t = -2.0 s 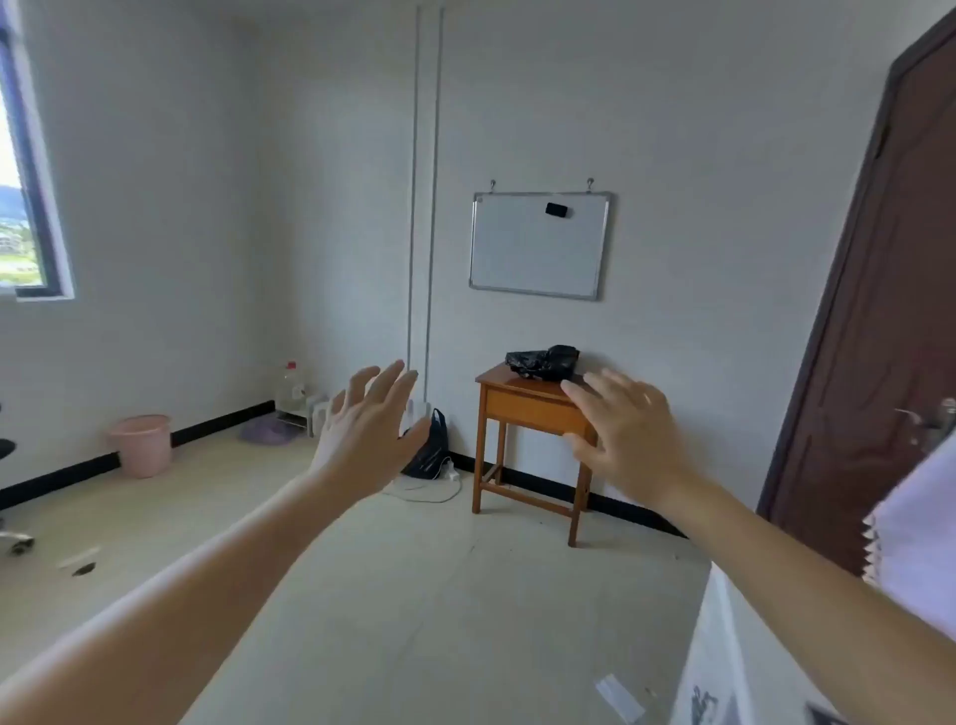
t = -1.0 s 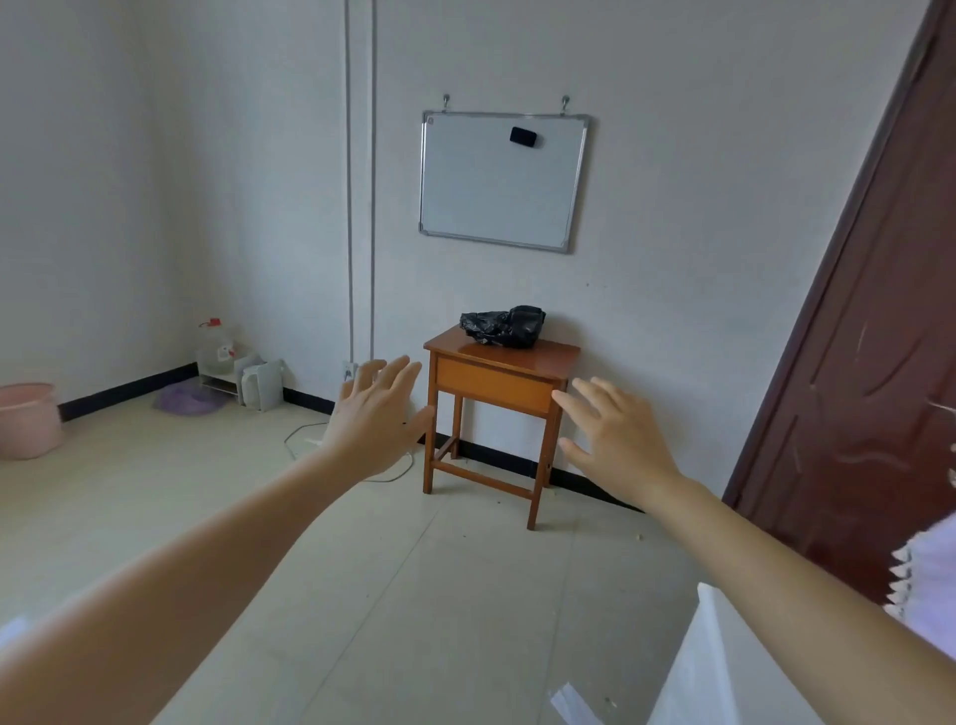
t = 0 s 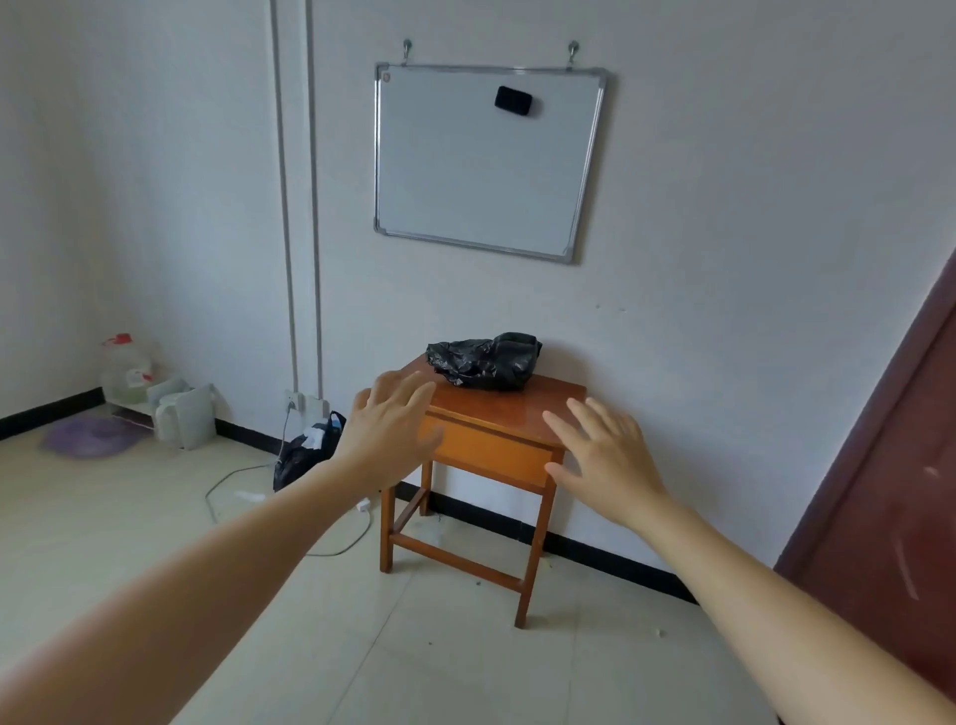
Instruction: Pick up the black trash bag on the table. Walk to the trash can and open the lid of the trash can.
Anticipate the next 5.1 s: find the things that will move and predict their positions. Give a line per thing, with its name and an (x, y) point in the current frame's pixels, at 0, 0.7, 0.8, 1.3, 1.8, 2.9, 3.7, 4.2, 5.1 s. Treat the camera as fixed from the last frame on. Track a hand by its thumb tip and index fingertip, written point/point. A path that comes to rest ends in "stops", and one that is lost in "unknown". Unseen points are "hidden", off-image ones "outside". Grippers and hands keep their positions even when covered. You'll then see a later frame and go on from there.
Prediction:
black trash bag: (485, 362) (485, 362) (485, 362) (485, 362) (485, 362) (449, 362) (296, 411) (191, 391) (28, 362)
left hand: (441, 421)/(434, 380) (473, 341)/(469, 322) (474, 333)/(469, 315) (463, 331)/(455, 318) (483, 346)/(473, 330) (435, 359)/(423, 347) (258, 399)/(250, 395) (141, 377)/(141, 377) outside/(1, 341)
right hand: (544, 458)/(546, 405) (540, 369)/(533, 342) (541, 359)/(535, 333) (503, 350)/(498, 330) (489, 362)/(482, 333) (457, 343)/(452, 337) (289, 373)/(291, 374) (178, 359)/(171, 360) (43, 330)/(47, 335)

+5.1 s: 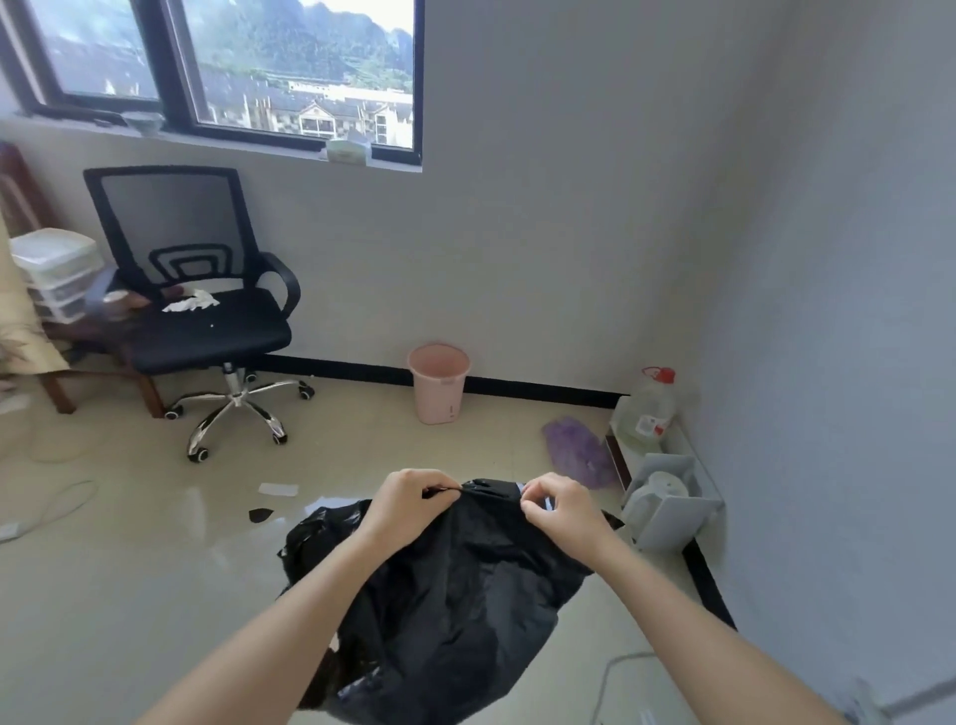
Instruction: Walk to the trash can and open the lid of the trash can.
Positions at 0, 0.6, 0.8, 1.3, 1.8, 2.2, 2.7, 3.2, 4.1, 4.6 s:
black trash bag: (441, 598) (479, 401) (466, 349) (475, 302) (466, 301) (449, 348) (448, 409) (450, 394) stops
left hand: (453, 493)/(460, 493) (450, 377)/(452, 378) (447, 333)/(449, 335) (462, 302)/(464, 302) (451, 309)/(454, 312) (443, 354)/(446, 355) (437, 419)/(438, 414) (435, 388)/(430, 373) (438, 400)/(432, 380) (437, 401)/(428, 381)
right hand: (523, 502)/(522, 512) (494, 366)/(496, 368) (485, 331)/(486, 332) (491, 309)/(490, 310) (479, 315)/(479, 316) (464, 358)/(464, 360) (456, 408)/(454, 412) (450, 381)/(444, 374) (452, 388)/(447, 385) (447, 379)/(445, 375)

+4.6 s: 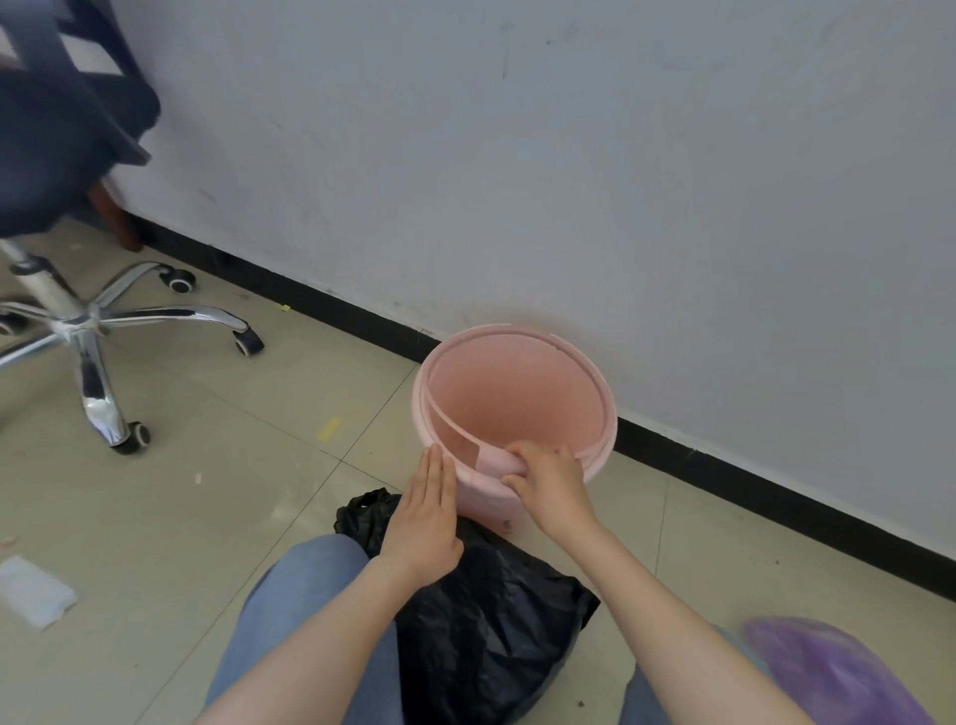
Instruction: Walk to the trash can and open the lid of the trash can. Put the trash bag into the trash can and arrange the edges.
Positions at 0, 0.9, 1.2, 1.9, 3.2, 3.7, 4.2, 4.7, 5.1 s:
black trash bag: (478, 616) (478, 616) (478, 616) (478, 616) (478, 616) (478, 616) (437, 624) (443, 638) (488, 621)
pink ring lid of the trash can: (518, 398) (537, 282) (554, 254) (567, 251) (593, 258) stops
left hand: (450, 524)/(441, 450) (443, 511)/(454, 441) (443, 508)/(454, 441) (434, 503)/(446, 441) (430, 493)/(438, 431) (424, 497)/(438, 435) (431, 593)/(427, 532) (463, 616)/(458, 540) (500, 531)/(515, 514)
right hand: (503, 469)/(501, 446) (594, 248)/(578, 236) (592, 232)/(584, 174) (630, 291)/(647, 234) (673, 350)/(676, 298) (649, 365)/(656, 322) (515, 567)/(522, 575) (535, 596)/(531, 600) (570, 521)/(552, 503)

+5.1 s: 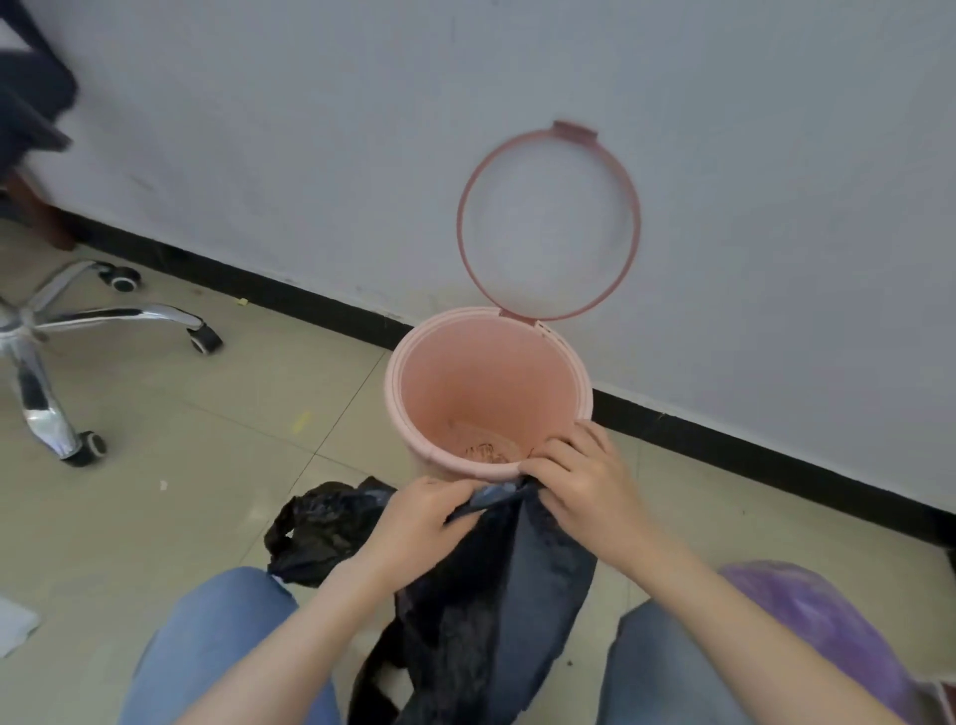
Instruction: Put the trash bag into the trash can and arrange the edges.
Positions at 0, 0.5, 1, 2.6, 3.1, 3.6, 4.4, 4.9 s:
black trash bag: (471, 590) (440, 446) (407, 436) (480, 479) (477, 433) (498, 396) (513, 375) (505, 377)
left hand: (479, 504)/(493, 486) (357, 361)/(371, 376) (369, 401)/(366, 375) (428, 435)/(400, 379) (426, 316)/(442, 311) (444, 419)/(440, 394) (474, 430)/(495, 405) (414, 379)/(426, 385)
right hand: (547, 488)/(528, 472) (627, 412)/(651, 378) (430, 473)/(449, 399) (520, 424)/(519, 414) (497, 481)/(470, 440) (475, 463)/(474, 413) (575, 407)/(560, 397) (605, 389)/(609, 378)

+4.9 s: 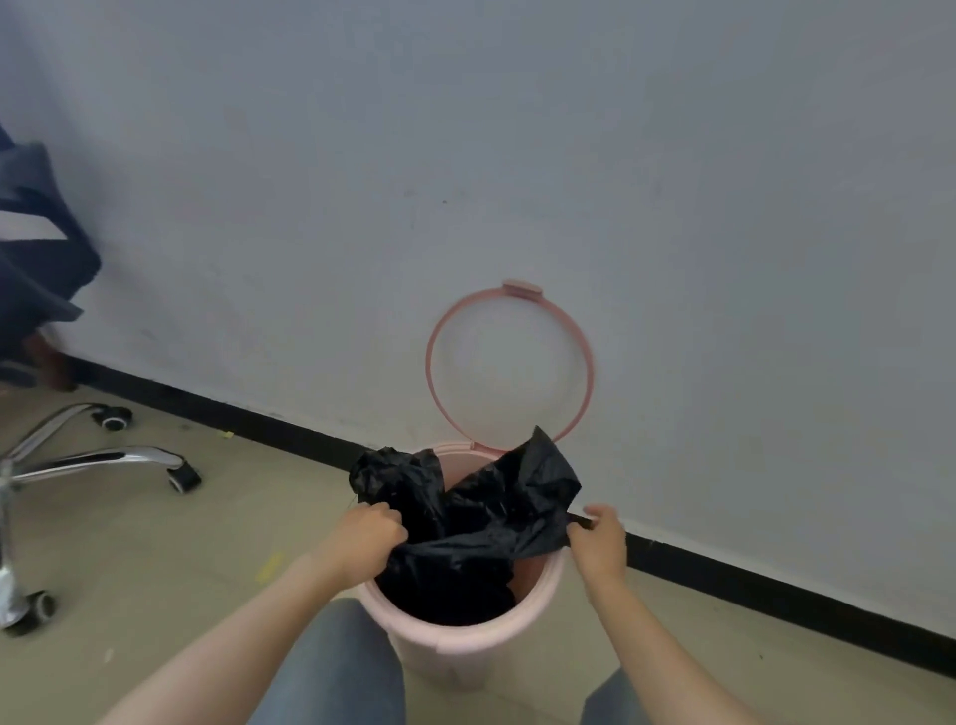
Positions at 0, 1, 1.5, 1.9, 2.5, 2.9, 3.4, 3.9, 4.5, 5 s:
black trash bag: (463, 531) (462, 540) (463, 569) (476, 560) (473, 564) (465, 566) (469, 585) (446, 589) (456, 595) (461, 596)
left hand: (376, 531)/(390, 535) (440, 605)/(448, 600) (458, 678)/(449, 661) (479, 619)/(473, 562) (447, 707)/(452, 640) (451, 701)/(446, 655) (435, 619)/(434, 596) (331, 575)/(339, 583) (324, 614)/(339, 602) (365, 606)/(380, 532)
right hand: (572, 532)/(577, 519) (604, 613)/(589, 611) (586, 673)/(547, 614) (577, 618)/(550, 617) (552, 613)/(547, 587) (544, 524)/(557, 516) (550, 547)/(549, 536) (528, 592)/(546, 540) outside/(449, 670) (573, 588)/(558, 550)

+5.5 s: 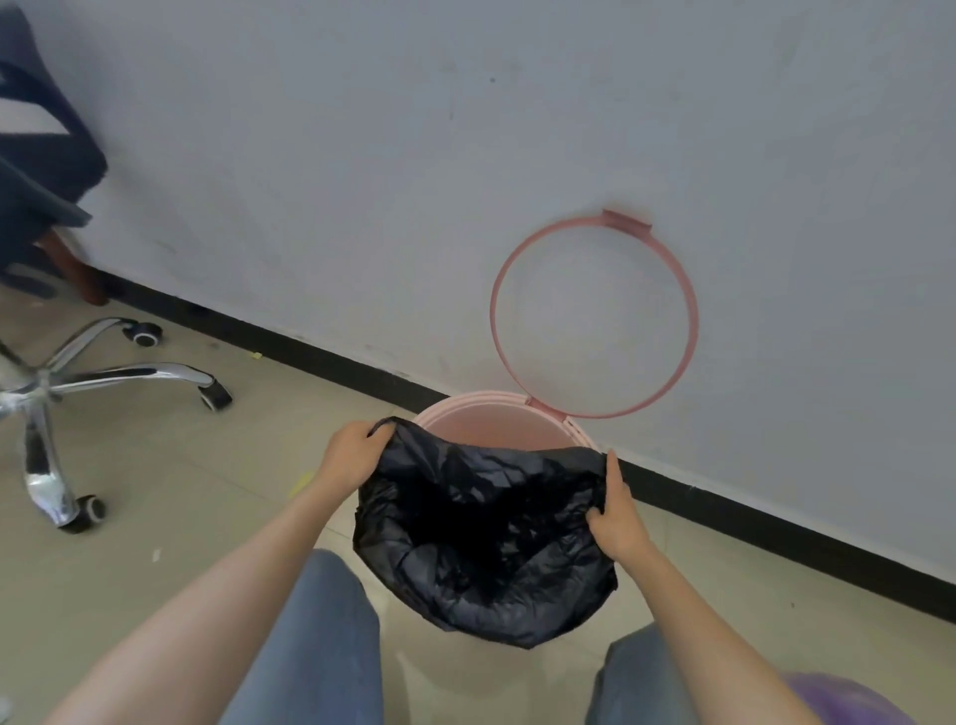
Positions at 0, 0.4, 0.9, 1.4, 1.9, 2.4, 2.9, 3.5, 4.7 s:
black trash bag: (481, 531) (498, 577) (496, 594) (505, 580) (504, 571) (502, 549) (499, 478) (506, 484) (514, 497)
pink trash can: (490, 508) (501, 585) (496, 590) (501, 588) (496, 599) (499, 570) (502, 495) stops
left hand: (386, 420)/(376, 448) (383, 451)/(381, 463) (436, 477)/(434, 441) (425, 439)/(427, 451) (417, 451)/(419, 448) (408, 525)/(397, 510) (399, 500)/(380, 467) (400, 581)/(397, 594) (418, 484)/(388, 441)
right hand: (585, 504)/(611, 446) (594, 542)/(598, 462) (580, 467)/(571, 475) (583, 468)/(584, 485) (584, 476)/(583, 481) (602, 540)/(615, 497) (575, 476)/(590, 453) (550, 600)/(552, 607) (559, 502)/(558, 472)

